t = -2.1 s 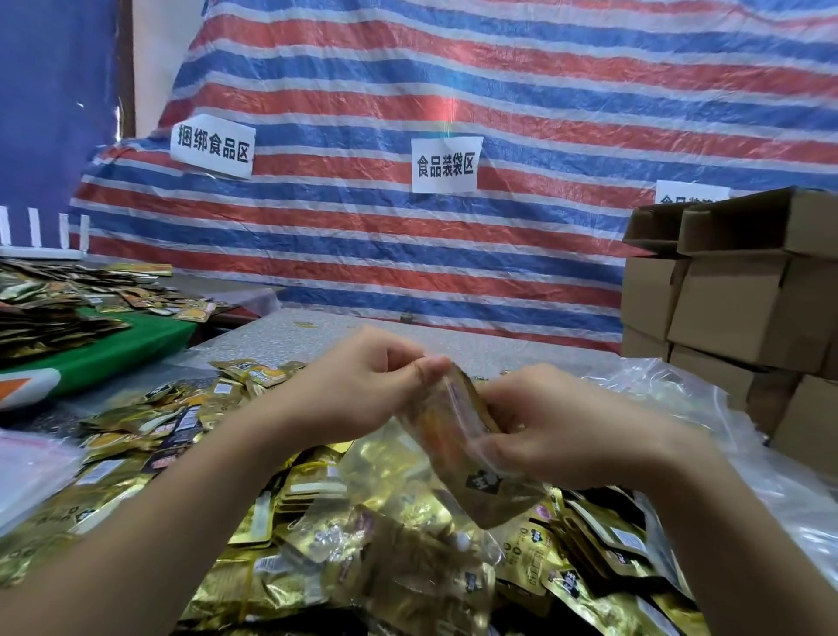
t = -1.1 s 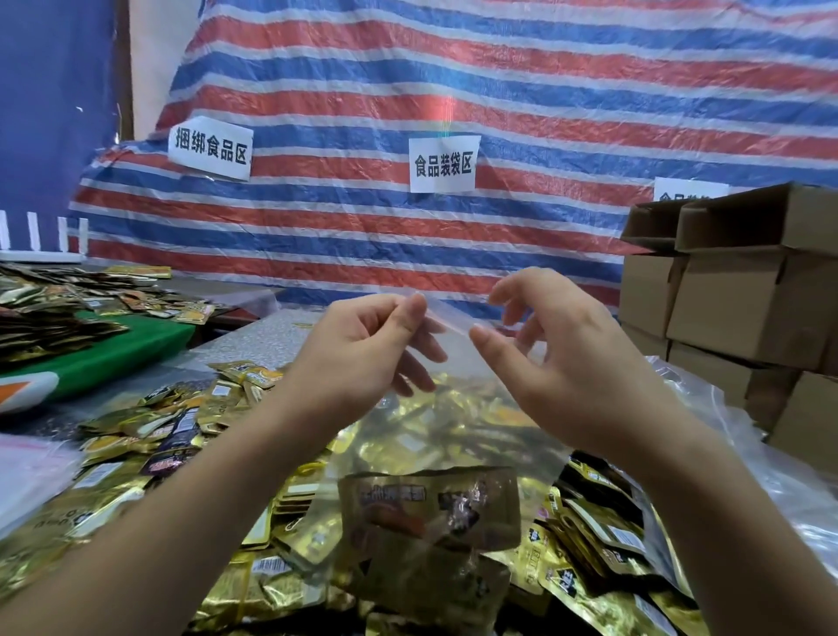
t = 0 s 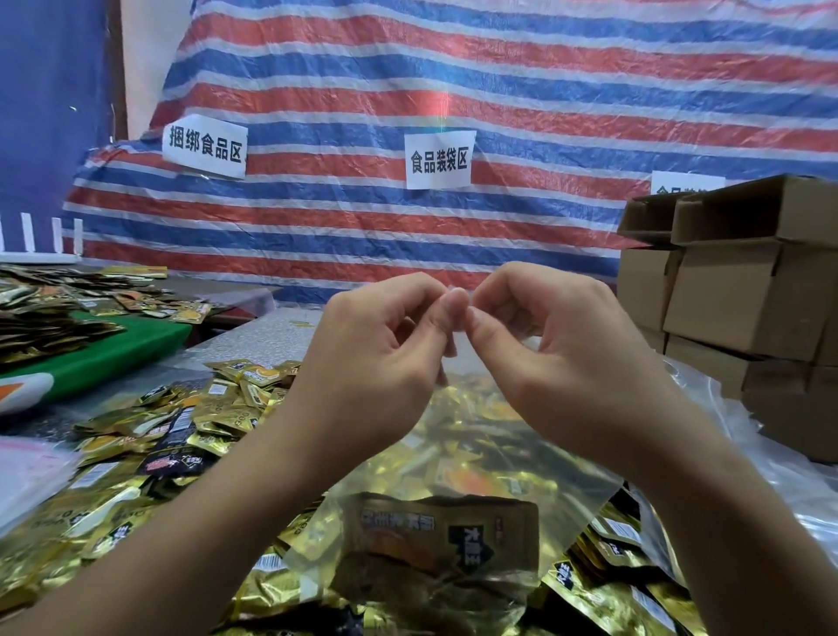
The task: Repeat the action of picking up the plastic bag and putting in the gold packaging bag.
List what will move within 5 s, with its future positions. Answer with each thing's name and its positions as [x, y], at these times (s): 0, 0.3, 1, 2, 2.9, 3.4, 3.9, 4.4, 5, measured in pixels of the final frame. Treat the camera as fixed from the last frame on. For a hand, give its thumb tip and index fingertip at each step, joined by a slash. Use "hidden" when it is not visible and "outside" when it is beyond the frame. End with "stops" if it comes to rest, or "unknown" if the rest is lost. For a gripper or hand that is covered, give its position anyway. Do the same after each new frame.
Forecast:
clear zip bag: [452, 472] [455, 474] [455, 471] [427, 441] [373, 397] [396, 423] [499, 346] [519, 378] [564, 375]
gold packet with orange picture: [441, 538] [442, 542] [442, 544] [410, 534] [334, 488] [352, 505] hidden hidden hidden
gold snack packet: [426, 597] [425, 598] [427, 603] [395, 588] [314, 541] [321, 546] hidden hidden hidden
left hand: [460, 294]/[466, 329] [458, 296]/[451, 334] [451, 305]/[450, 334] [397, 271]/[401, 305] [325, 226]/[336, 251] [388, 255]/[389, 284] [393, 271]/[396, 258] [430, 331]/[430, 343] [435, 344]/[417, 383]
right hand: [454, 313]/[461, 336] [455, 316]/[463, 336] [450, 319]/[452, 336] [457, 324]/[467, 347] [474, 335]/[496, 359] [388, 388]/[410, 405] [504, 331]/[487, 326] [508, 364]/[497, 380] [526, 334]/[516, 342]

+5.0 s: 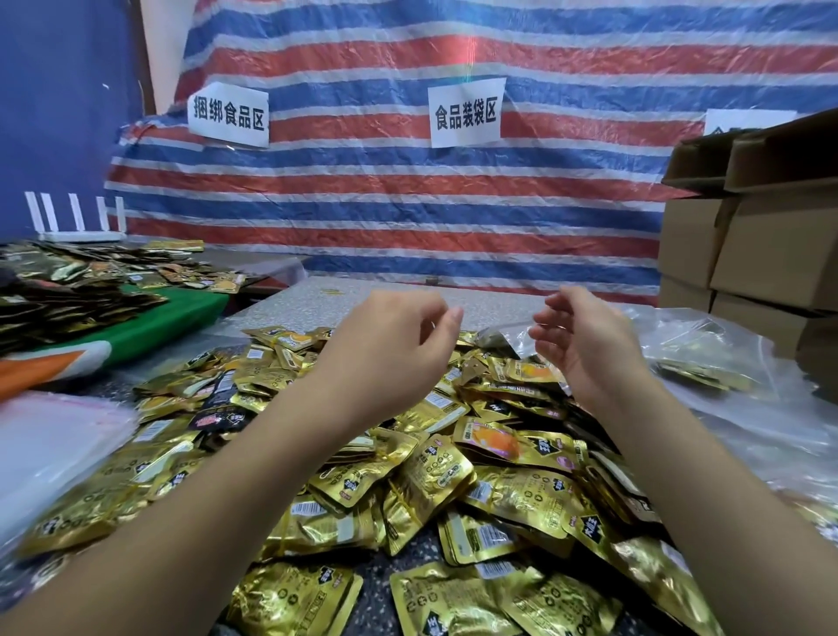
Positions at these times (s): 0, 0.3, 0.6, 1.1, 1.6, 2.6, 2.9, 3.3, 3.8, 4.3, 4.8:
clear zip bag: hidden hidden hidden outside outside [517, 451] [519, 427] [521, 436] [516, 464] [527, 460] [506, 382]
left hand: [458, 306]/[441, 345] [444, 336]/[427, 365] [309, 352]/[294, 391] [96, 436]/[104, 456] [53, 459]/[46, 442] [480, 364]/[507, 344] [493, 319]/[479, 355] [468, 323]/[461, 349] [467, 337]/[455, 383] [459, 363]/[448, 395] [417, 323]/[418, 358]
right hand: [556, 294]/[544, 303] [512, 293]/[510, 318] [474, 297]/[491, 349] [427, 320]/[459, 371] [416, 333]/[447, 387] [496, 294]/[460, 339] [495, 320]/[476, 341] [467, 333]/[471, 347] [450, 368]/[443, 391] [439, 386]/[437, 397] [491, 328]/[502, 343]

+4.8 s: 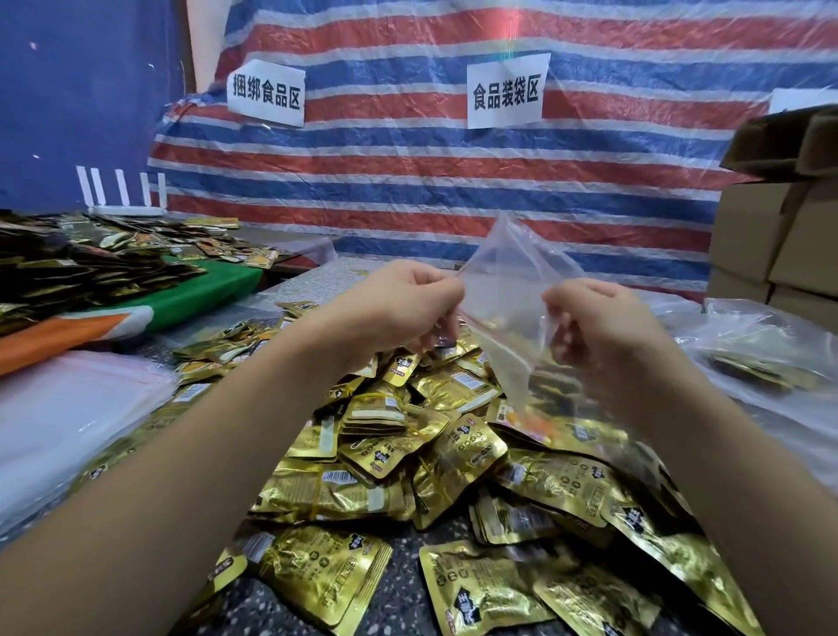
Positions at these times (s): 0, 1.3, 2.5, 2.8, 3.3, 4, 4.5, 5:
clear zip bag: [550, 361] [508, 412] [447, 438] [435, 464] [443, 459] [477, 426] [555, 404] [483, 361]
gold packet with orange picture: [557, 430] [557, 430] [581, 398] [615, 237] [541, 301] [537, 318] [503, 338] [470, 443]
left hand: [458, 296]/[459, 330] [473, 255]/[432, 305] [443, 222]/[391, 285] [472, 263]/[415, 311] [462, 248]/[415, 305] [474, 272]/[488, 294] [509, 301]/[531, 328] [477, 235]/[499, 271]
right hand: [535, 304]/[548, 319] [598, 265]/[592, 319] [526, 353]/[529, 344] [639, 219]/[618, 211] [549, 303]/[528, 268] [547, 319]/[525, 293] [501, 376]/[513, 374] [564, 203]/[543, 285]

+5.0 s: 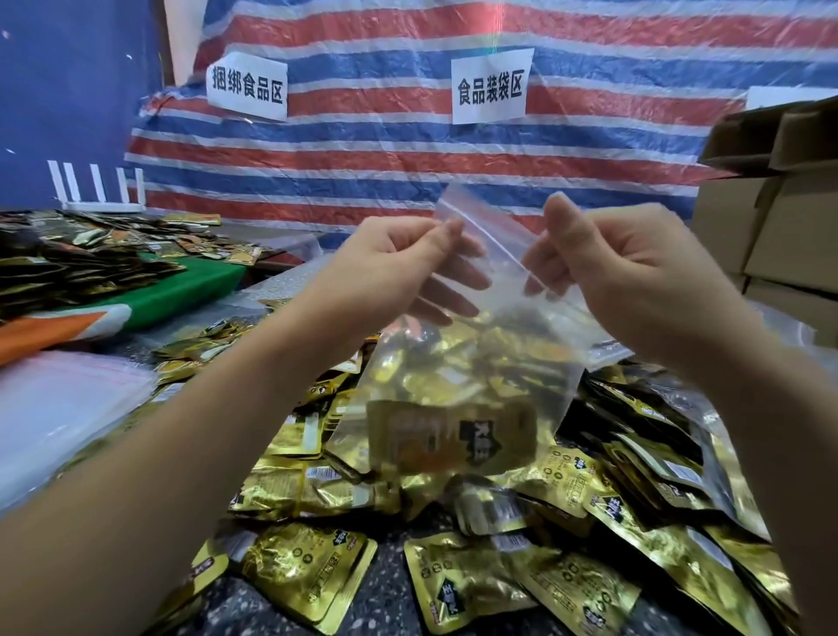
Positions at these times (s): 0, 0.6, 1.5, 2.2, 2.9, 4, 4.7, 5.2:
clear zip bag: [465, 354] [401, 300] [378, 280] [394, 323] [414, 350] [407, 357] [430, 368] [437, 374]
gold packet with orange picture: [452, 437] [378, 401] [340, 373] [348, 404] [375, 422] [388, 430] [411, 438] [406, 441]
gold snack packet: hidden hidden [433, 462] [499, 353] [536, 218] [501, 293] [507, 291] [485, 318]
left hand: [458, 226]/[481, 263] [379, 162]/[407, 205] [335, 124]/[361, 174] [377, 178]/[393, 216] [415, 221]/[427, 252] [433, 226]/[452, 265] [452, 239]/[474, 264] [456, 221]/[460, 268]
right hand: [544, 193]/[524, 277] [549, 254]/[538, 271] [426, 468]/[429, 393] [462, 349]/[481, 327] [573, 203]/[543, 194] [522, 271]/[491, 233] [516, 257]/[501, 243] [472, 302]/[463, 260]

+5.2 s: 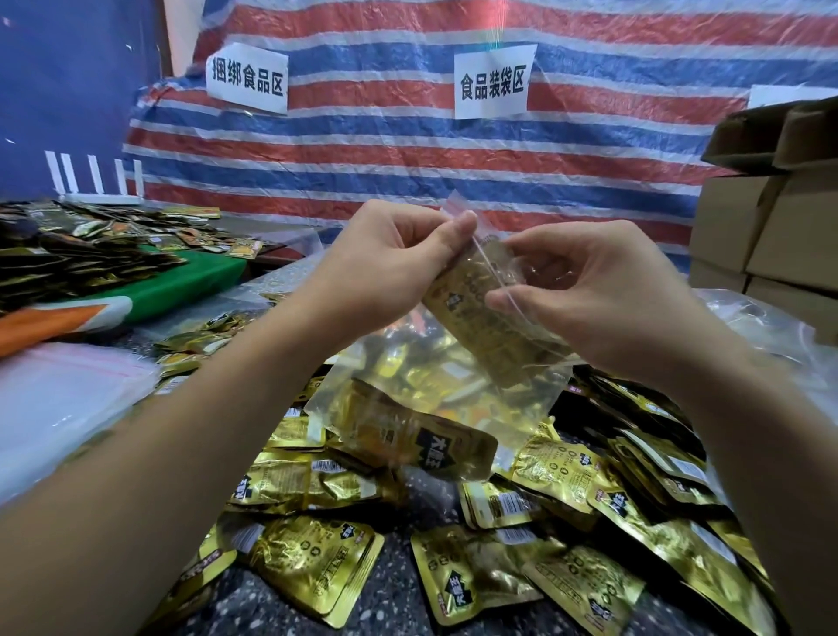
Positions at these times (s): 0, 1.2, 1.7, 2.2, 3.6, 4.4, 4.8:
clear zip bag: [445, 367] [489, 374] [531, 398] [540, 409] [432, 308] [413, 293] [414, 289]
gold packet with orange picture: [416, 433] [428, 490] [427, 492] [423, 481] [340, 431] [333, 415] [337, 410]
gold snack packet: [495, 312] [501, 437] [509, 474] [501, 481] [417, 396] [382, 381] [397, 377]
left hand: [465, 216]/[468, 263] [482, 210]/[502, 251] [506, 240]/[514, 273] [501, 236]/[508, 264] [400, 144]/[412, 182] [344, 133]/[359, 162] [354, 128]/[365, 167]
right hand: [480, 296]/[473, 254] [531, 232]/[531, 272] [509, 240]/[518, 267] [500, 247]/[514, 279] [495, 248]/[503, 274] [509, 274]/[519, 299] [525, 268]/[529, 291]

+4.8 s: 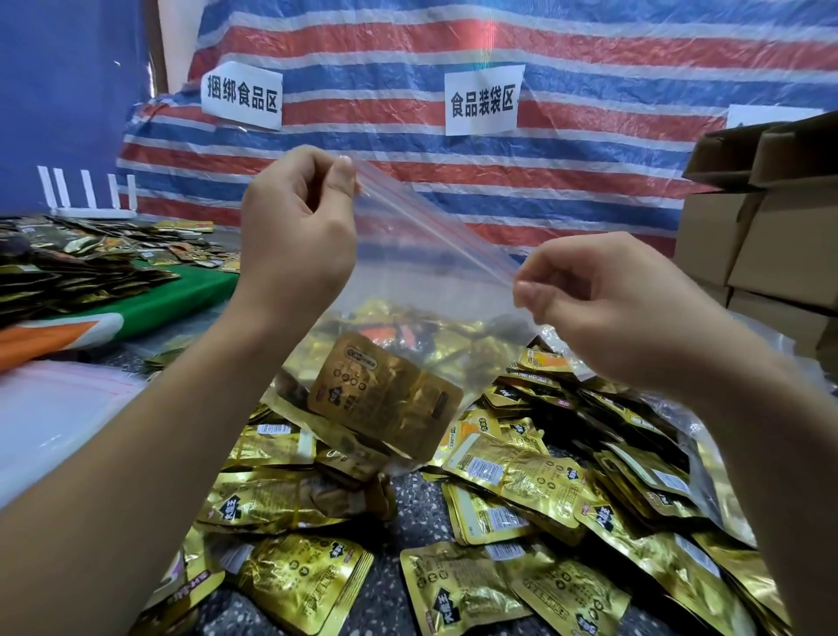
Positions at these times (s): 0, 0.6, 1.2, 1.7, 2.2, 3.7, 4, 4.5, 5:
clear zip bag: [399, 315] [449, 383] [528, 263] [581, 329] [598, 342] stops
gold snack packet: [386, 396] [414, 452] [491, 283] hidden hidden hidden hidden hidden hidden
clear zip bag: hidden hidden hidden hidden hidden outside outside outside [308, 438]
left hand: [344, 155]/[355, 192] [452, 208]/[446, 247] [435, 223]/[433, 216] [467, 263]/[468, 268] [460, 293]/[460, 309] [108, 403]/[86, 411] [88, 403]/[80, 412] [80, 344]/[83, 373] [430, 381]/[419, 378]
right hand: [510, 289]/[514, 311] [419, 329]/[430, 314] [554, 245]/[543, 243] [568, 333]/[550, 349] [536, 307]/[526, 320] [433, 416]/[431, 477] [428, 422]/[431, 478] [425, 427]/[423, 481] [481, 384]/[452, 432]

